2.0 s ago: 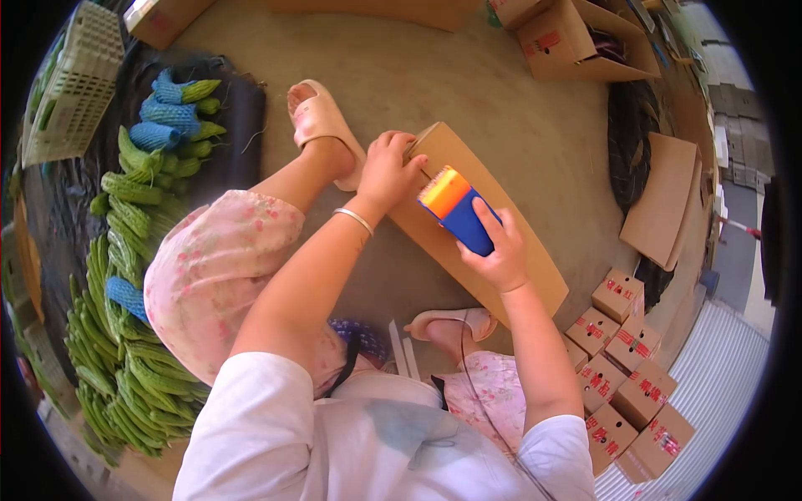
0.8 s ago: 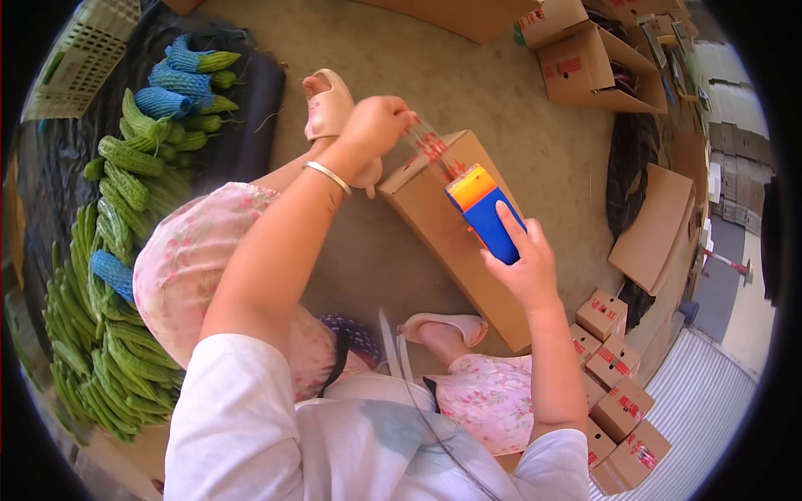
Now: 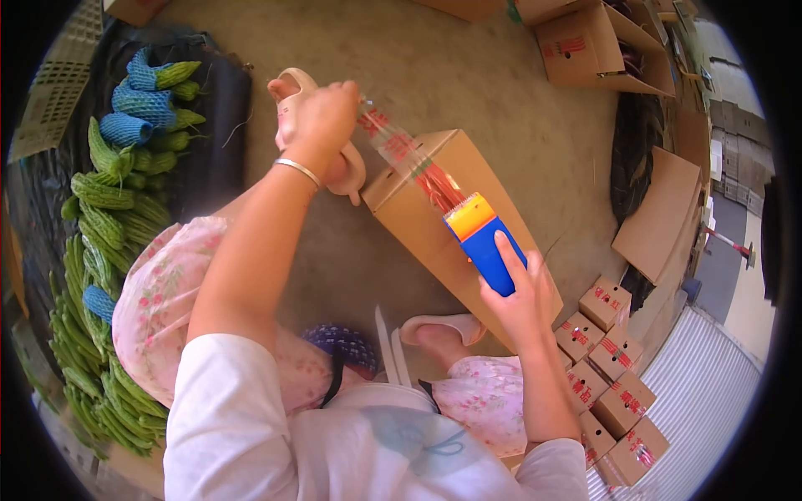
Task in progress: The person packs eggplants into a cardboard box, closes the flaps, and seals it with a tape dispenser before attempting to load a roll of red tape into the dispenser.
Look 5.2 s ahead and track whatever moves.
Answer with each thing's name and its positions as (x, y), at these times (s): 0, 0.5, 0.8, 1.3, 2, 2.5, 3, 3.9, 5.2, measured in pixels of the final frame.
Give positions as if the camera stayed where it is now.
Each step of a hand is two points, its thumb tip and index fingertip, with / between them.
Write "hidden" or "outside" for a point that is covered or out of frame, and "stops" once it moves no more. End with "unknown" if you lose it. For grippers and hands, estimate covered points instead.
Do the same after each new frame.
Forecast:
long cardboard box with red print: (457, 232) (463, 234) (482, 248) (503, 272) (526, 289) (502, 275) (511, 280) (530, 329) (529, 238)
blue and orange dispenser with printed clear tape: (486, 242) (482, 241) (484, 242) (544, 332) (527, 324) (514, 349) (574, 349) (565, 361) (561, 322)
left hand: (355, 103)/(348, 104) (410, 144)/(403, 138) (449, 157)/(430, 131) (505, 231)/(523, 203) (534, 280)/(546, 262) (495, 223)/(516, 200) (458, 270)/(466, 249) (578, 290)/(565, 291) (540, 264)/(562, 218)
right hand: (488, 281)/(500, 234) (485, 277)/(497, 232) (489, 284)/(498, 241) (543, 354)/(550, 330) (526, 344)/(532, 323) (519, 352)/(530, 339) (573, 356)/(584, 350) (546, 387)/(575, 368) (547, 338)/(570, 322)

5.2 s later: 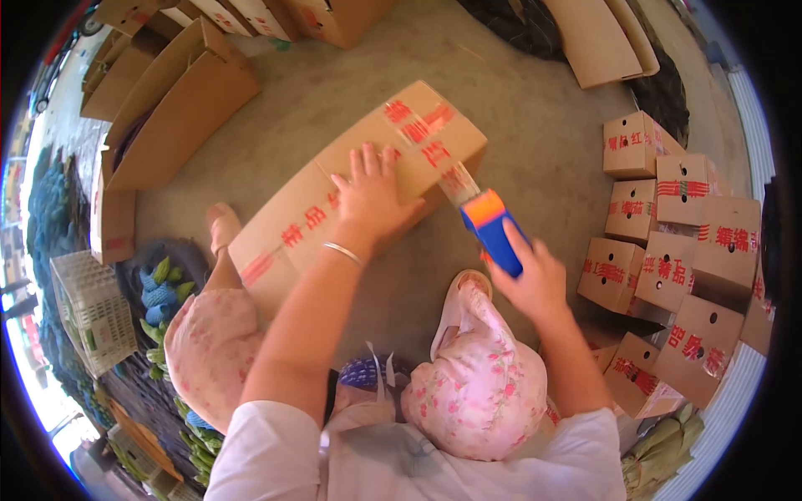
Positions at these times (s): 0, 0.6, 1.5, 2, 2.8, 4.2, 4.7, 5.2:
long cardboard box with red print: (357, 194) (331, 134) (339, 232) (362, 276) (357, 306) (294, 282) (249, 254) (266, 242)
blue and orange dispenser with printed clear tape: (495, 232) (431, 164) outside (305, 447) (344, 409) (308, 392) (270, 362) (316, 331)
left hand: (413, 197)/(384, 143) (321, 98)/(299, 86) (310, 299)/(286, 226) (386, 374)/(384, 345) (301, 305)/(309, 314) (315, 348)/(272, 317) (246, 299)/(215, 274) (246, 285)/(231, 260)
right hand: (494, 263)/(509, 221) (424, 163)/(434, 161) outside/(617, 485) (368, 436)/(366, 412) (386, 427)/(374, 398) (356, 378)/(342, 352) (325, 362)/(312, 327) (332, 313)/(340, 286)

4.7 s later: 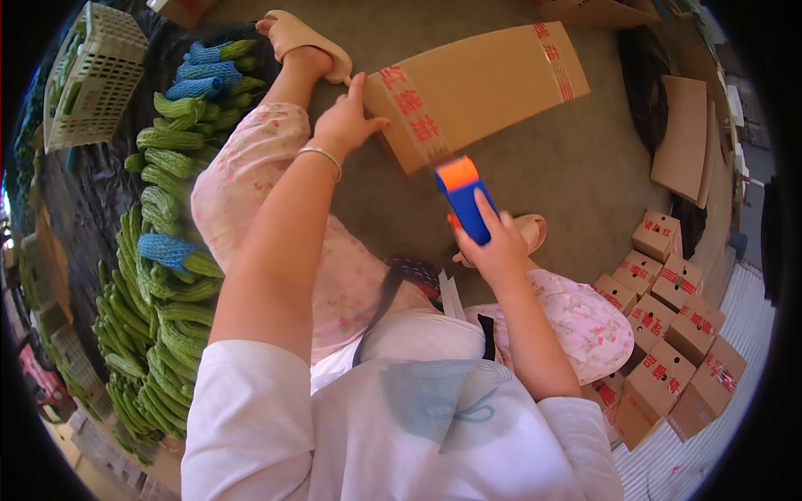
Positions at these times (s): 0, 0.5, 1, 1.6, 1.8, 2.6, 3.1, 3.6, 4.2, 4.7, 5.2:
long cardboard box with red print: (474, 91) (475, 96) (497, 94) (513, 105) (521, 118) (538, 125) stops
blue and orange dispenser with printed clear tape: (465, 198) (460, 201) (579, 206) (572, 259) (572, 259) hidden hidden hidden hidden hidden hidden
roll of red tape: hidden hidden hidden hidden hidden hidden hidden (406, 103) (507, 179) (553, 191) (526, 193)
blue and orange tape dispenser: hidden hidden hidden hidden hidden hidden hidden (521, 163) (552, 164) stops
left hand: (384, 127)/(359, 80) (389, 115)/(375, 83) (420, 155)/(416, 84) (467, 202)/(464, 155) (504, 256)/(525, 225) unknown
right hand: (459, 236)/(478, 194) (457, 196)/(463, 180) (563, 221)/(578, 202) (515, 178)/(506, 177) (535, 202)/(515, 195) (636, 26)/(635, 13) unknown

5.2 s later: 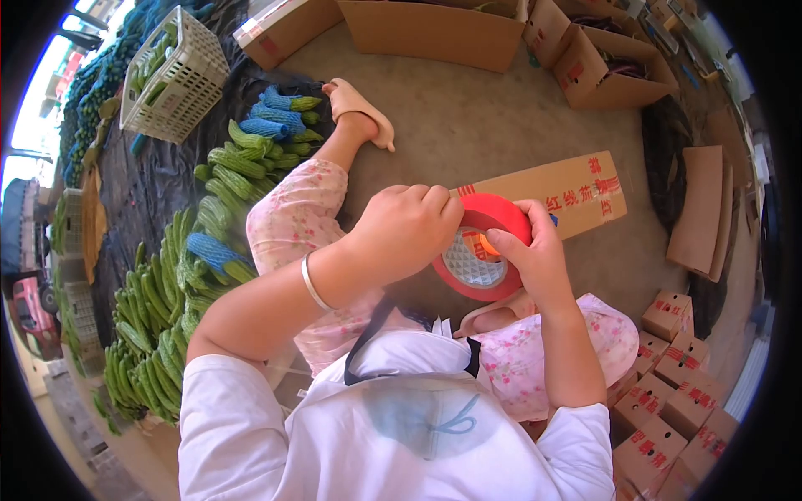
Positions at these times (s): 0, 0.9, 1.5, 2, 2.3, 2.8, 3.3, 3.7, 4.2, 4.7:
roll of red tape: (484, 247) (486, 242) (486, 242) (482, 243) (481, 250) (477, 254) (478, 263) (475, 267) (481, 264) (468, 244)
left hand: (444, 225)/(441, 218) (450, 216)/(447, 212) (419, 190)/(417, 195) (434, 233)/(439, 220) (431, 231)/(437, 223) (436, 248)/(435, 236) (424, 262)/(429, 256) (417, 255)/(410, 246) (393, 218)/(393, 225) (363, 176)/(380, 177)
right hand: (490, 233)/(504, 212) (486, 232)/(511, 211) (493, 252)/(510, 214) (490, 254)/(508, 214) (490, 260)/(506, 218) (498, 272)/(508, 221) (487, 296)/(498, 238) (485, 301)/(497, 243) (496, 308)/(515, 244) (467, 273)/(494, 222)

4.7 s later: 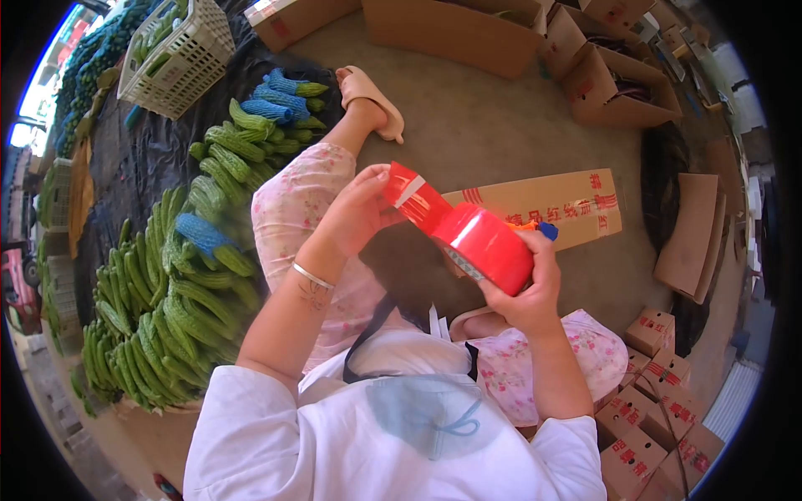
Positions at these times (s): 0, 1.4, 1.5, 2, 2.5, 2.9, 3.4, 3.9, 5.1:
roll of red tape: (486, 250) (443, 266) (449, 277) (466, 294) (475, 287) (426, 346) (402, 376) (399, 372) (386, 358)
blue and orange tape dispenser: (533, 229) (545, 230) (550, 228) (530, 231) (536, 228) (470, 286) (439, 335) (438, 335) (434, 342)
left hand: (382, 170)/(398, 173) (403, 253)/(435, 222) (410, 262)/(443, 227) (424, 282)/(457, 244) (433, 276)/(467, 235) (397, 337)/(433, 300) (371, 349)/(377, 339) (366, 339)/(368, 325) (335, 307)/(332, 301)
right hand: (483, 280)/(515, 231) (548, 241)/(551, 231) (552, 242)/(560, 225) (516, 259)/(551, 235) (523, 257)/(559, 233) (476, 314)/(490, 289) (435, 358)/(473, 320) (433, 354)/(472, 320) (429, 357)/(479, 323)

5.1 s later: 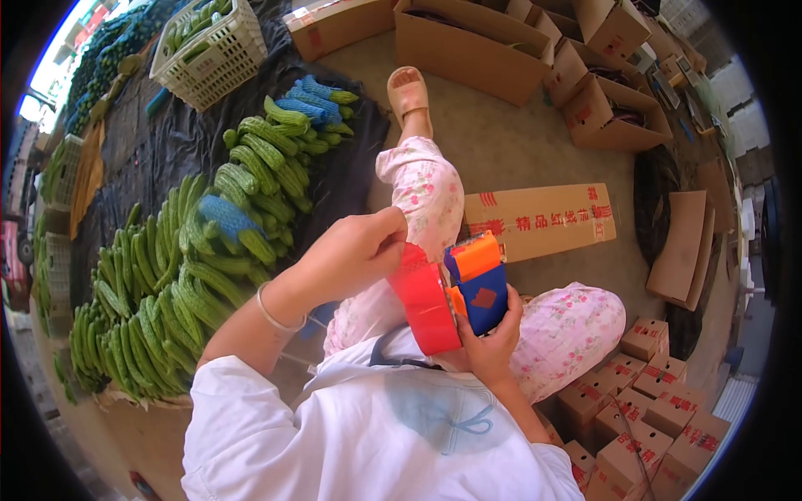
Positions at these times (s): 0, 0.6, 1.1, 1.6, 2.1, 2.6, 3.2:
roll of red tape: (429, 308) (456, 293) (465, 297) (461, 294) (444, 314) (458, 307) (476, 314)
blue and orange tape dispenser: (476, 282) (498, 244) (502, 271) (498, 271) (475, 287) (494, 286) (517, 302)
left hand: (395, 249)/(393, 243) (453, 213)/(452, 218) (465, 249)/(458, 230) (455, 233)/(453, 227) (442, 247)/(440, 241) (460, 236)/(455, 236) (482, 251)/(476, 251)
right hand: (459, 318)/(503, 284) (490, 279)/(517, 255) (498, 305)/(514, 281) (488, 308)/(516, 282) (473, 325)/(494, 295) (480, 326)/(510, 287) (487, 337)/(510, 301)

